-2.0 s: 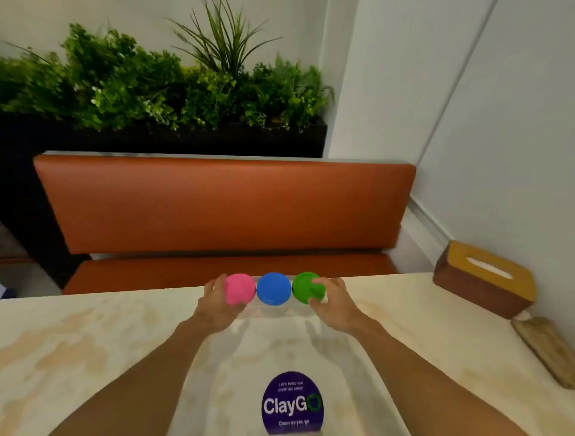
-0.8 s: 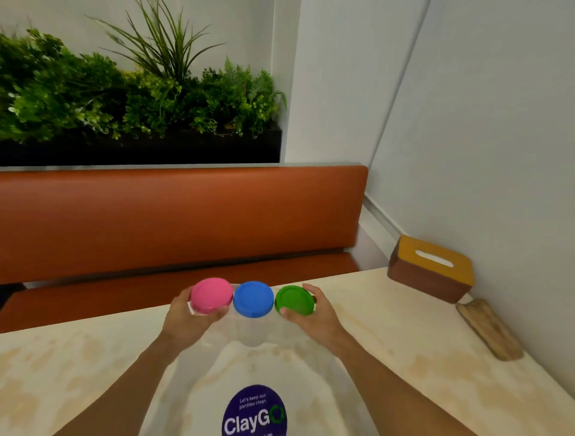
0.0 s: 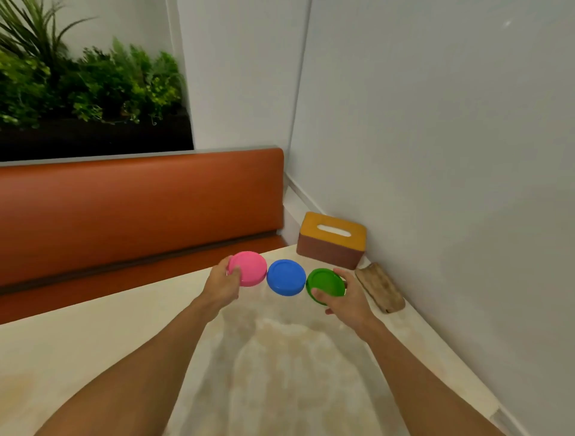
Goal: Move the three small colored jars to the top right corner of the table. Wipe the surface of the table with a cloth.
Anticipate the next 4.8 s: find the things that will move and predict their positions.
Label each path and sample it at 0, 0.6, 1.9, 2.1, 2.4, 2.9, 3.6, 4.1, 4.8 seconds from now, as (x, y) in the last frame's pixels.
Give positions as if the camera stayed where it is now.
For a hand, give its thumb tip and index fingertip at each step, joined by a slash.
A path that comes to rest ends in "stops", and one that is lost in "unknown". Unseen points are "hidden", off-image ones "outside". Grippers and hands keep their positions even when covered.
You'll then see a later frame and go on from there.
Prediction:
three small jars with pink, blue and green lids: (287, 279) (323, 272) (326, 264) (326, 264) (326, 264) (326, 264) (326, 264) hidden hidden
brown folded cloth: (381, 288) (381, 288) (379, 290) (380, 290) (402, 287) (343, 295) outside outside outside
left hand: (239, 267)/(231, 255) (286, 268)/(273, 254) (332, 296)/(337, 292) (351, 307)/(359, 307) (364, 308)/(373, 311) (341, 281)/(343, 279) outside outside outside
right hand: (311, 290)/(332, 269) (358, 282)/(358, 265) (389, 286)/(391, 280) (391, 287)/(397, 278) (409, 271)/(408, 277) (365, 288)/(354, 272) outside outside outside

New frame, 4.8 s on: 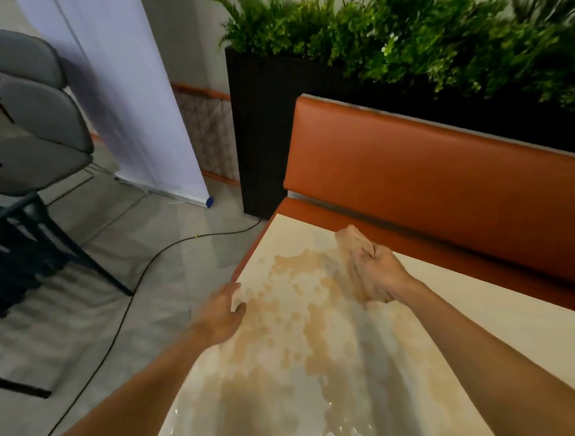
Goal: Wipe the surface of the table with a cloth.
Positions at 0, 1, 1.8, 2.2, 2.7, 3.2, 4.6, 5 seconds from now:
brown folded cloth: (362, 264) (300, 239) (280, 284) (315, 248) (401, 245) (357, 254) (341, 268) (286, 283)
left hand: (243, 300)/(238, 282) (240, 285)/(244, 264) (235, 288)/(241, 264) (253, 272)/(255, 251) (279, 257)/(281, 236) (282, 256)/(284, 236) (275, 254)/(283, 235) (266, 249)/(278, 239)
right hand: (357, 248)/(351, 247) (287, 243)/(292, 220) (284, 298)/(264, 279) (317, 246)/(313, 235) (400, 247)/(406, 237) (340, 252)/(355, 234) (323, 268)/(337, 247) (271, 288)/(281, 261)

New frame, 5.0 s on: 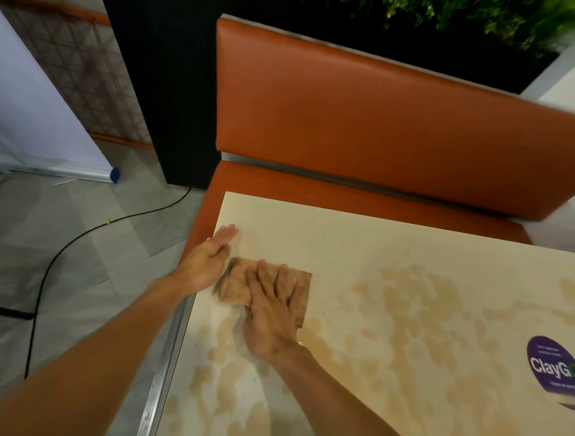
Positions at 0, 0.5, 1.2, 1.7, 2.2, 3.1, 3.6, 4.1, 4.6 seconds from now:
brown folded cloth: (266, 289) (243, 243) (267, 278) (209, 317) (173, 418) outside outside outside (248, 325)
left hand: (225, 247)/(238, 228) (259, 288)/(268, 246) (246, 288)/(293, 281) (182, 331)/(235, 311) outside/(198, 383) outside/(179, 401) outside outside (225, 340)/(267, 303)
right hand: (248, 301)/(253, 261) (237, 230)/(237, 210) (325, 343)/(319, 319) (325, 347)/(320, 322) (323, 352)/(321, 324) outside/(327, 412) outside/(325, 411) outside/(325, 430) outside/(329, 413)

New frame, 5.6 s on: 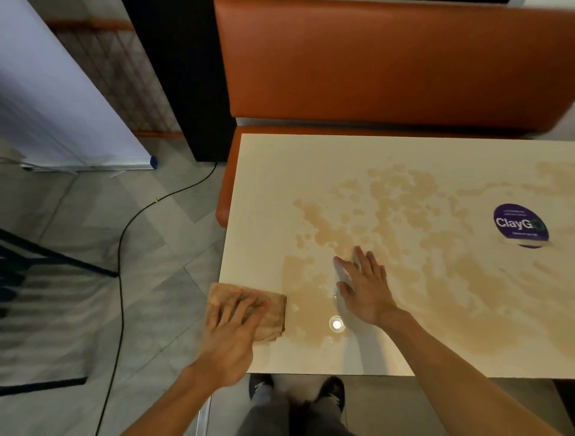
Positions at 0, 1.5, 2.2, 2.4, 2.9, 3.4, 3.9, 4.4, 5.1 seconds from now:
brown folded cloth: (247, 312) (379, 161) (330, 194) (316, 204) (311, 256) (348, 230) (311, 261) (270, 283) (231, 223)
left hand: (239, 337)/(263, 296) (264, 238)/(256, 212) (266, 239)/(257, 214) (264, 238)/(255, 212) (265, 239)/(254, 212) (267, 239)/(258, 214) (262, 237)/(257, 213) (232, 227)/(238, 219) (229, 228)/(237, 223)
right hand: (341, 280)/(337, 257) (372, 158)/(368, 153) (316, 205)/(319, 179) (305, 218)/(303, 193) (319, 268)/(297, 245) (354, 248)/(355, 220) (299, 275)/(310, 240) (260, 302)/(264, 263) (281, 220)/(272, 224)

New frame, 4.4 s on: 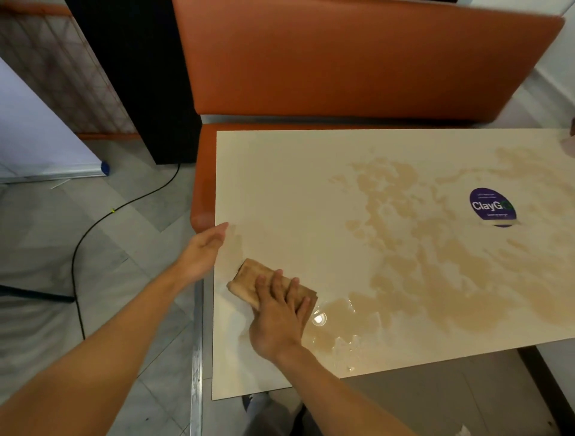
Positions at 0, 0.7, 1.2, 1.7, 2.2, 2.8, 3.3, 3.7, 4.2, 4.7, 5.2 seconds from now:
brown folded cloth: (271, 291) (226, 230) (244, 286) (277, 337) (334, 384) (296, 290) (333, 358) (363, 396) (345, 284) (376, 358) (409, 355)
left hand: (223, 234)/(227, 225) (225, 236)/(233, 230) (252, 302)/(252, 261) (286, 354)/(281, 307) (345, 406)/(341, 348) (290, 308)/(292, 270) (342, 378)/(343, 327) (370, 419)/(377, 362) (340, 298)/(350, 267) (379, 380)/(390, 334) (412, 364)/(419, 352)
right hand: (264, 313)/(262, 270) (287, 223)/(273, 228) (381, 278)/(370, 262) (380, 281)/(367, 267) (381, 280)/(367, 266) (411, 290)/(396, 274) (409, 290)/(394, 276) (410, 291)/(394, 276) (429, 292)/(411, 280) (435, 296)/(416, 282) (449, 305)/(430, 297)

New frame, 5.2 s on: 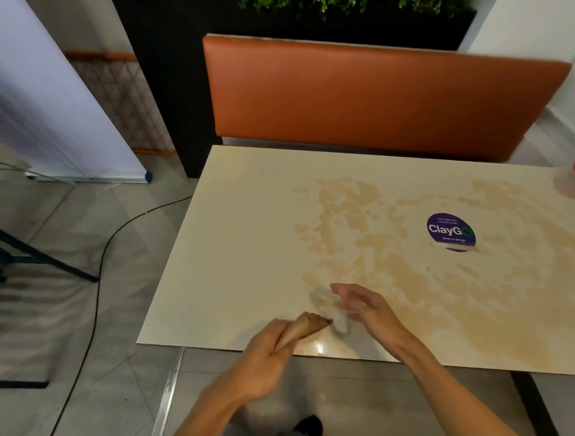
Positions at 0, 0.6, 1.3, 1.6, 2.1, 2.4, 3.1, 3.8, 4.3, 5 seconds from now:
brown folded cloth: (296, 333) (339, 281) (378, 334) (338, 325) (277, 351) (297, 283) (300, 292) (293, 352) (311, 244) (346, 137)
left hand: (296, 341)/(306, 331) (316, 256)/(322, 256) (247, 288)/(247, 258) (246, 288)/(249, 260) (246, 289)/(248, 259) (246, 288)/(247, 258) (246, 288)/(247, 259) (245, 294)/(246, 263) (247, 261)/(252, 241) (271, 215)/(257, 193)
right hand: (336, 291)/(328, 286) (335, 265)/(325, 261) (354, 340)/(380, 305) (316, 330)/(347, 295) (261, 366)/(271, 319) (299, 287)/(290, 272) (300, 306)/(288, 270) (291, 363)/(273, 341) (316, 250)/(303, 236) (354, 146)/(347, 134)

